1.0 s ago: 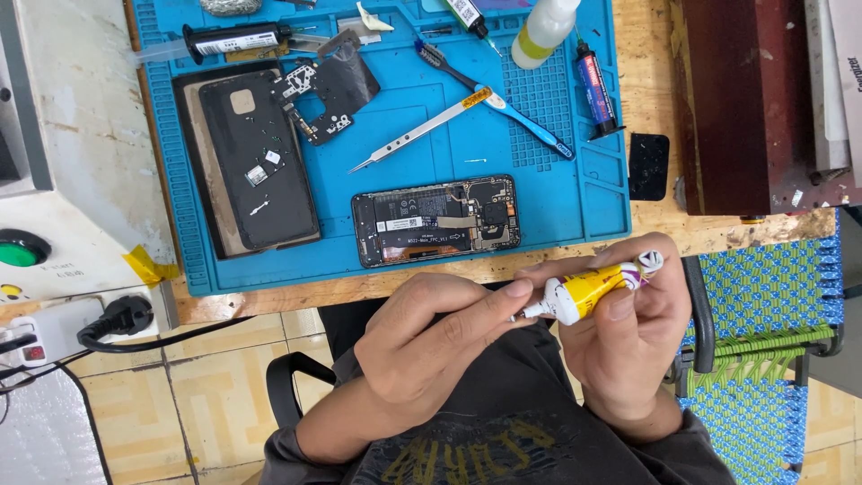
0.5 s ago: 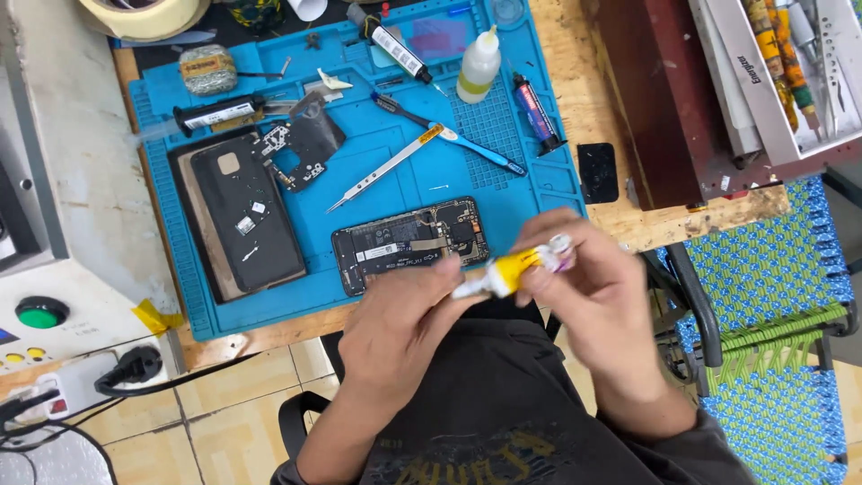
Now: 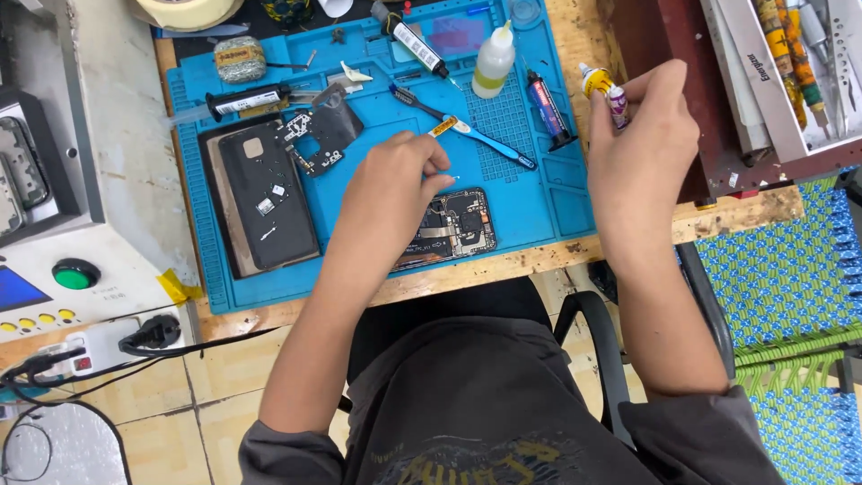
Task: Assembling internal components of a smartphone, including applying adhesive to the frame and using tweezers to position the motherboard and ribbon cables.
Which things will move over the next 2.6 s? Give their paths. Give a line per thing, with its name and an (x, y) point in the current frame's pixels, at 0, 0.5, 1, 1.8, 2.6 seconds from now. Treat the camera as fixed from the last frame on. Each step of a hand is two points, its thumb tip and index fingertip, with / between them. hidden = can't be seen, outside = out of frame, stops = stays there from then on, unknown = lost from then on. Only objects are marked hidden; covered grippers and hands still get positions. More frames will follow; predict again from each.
yellow and white glue tube: (602, 89) (587, 106) stops
tiny silver side-button strip: (453, 178) (463, 180) (478, 183) (454, 164) (452, 174)
left hand: (446, 182)/(442, 173) (446, 172)/(443, 180) (472, 184)/(470, 182) (451, 205)/(431, 146) (453, 210)/(435, 160)
right hand: (598, 93)/(632, 101) (593, 107)/(614, 97) (497, 182)/(490, 170) (466, 168)/(466, 159) (463, 164)/(459, 159)

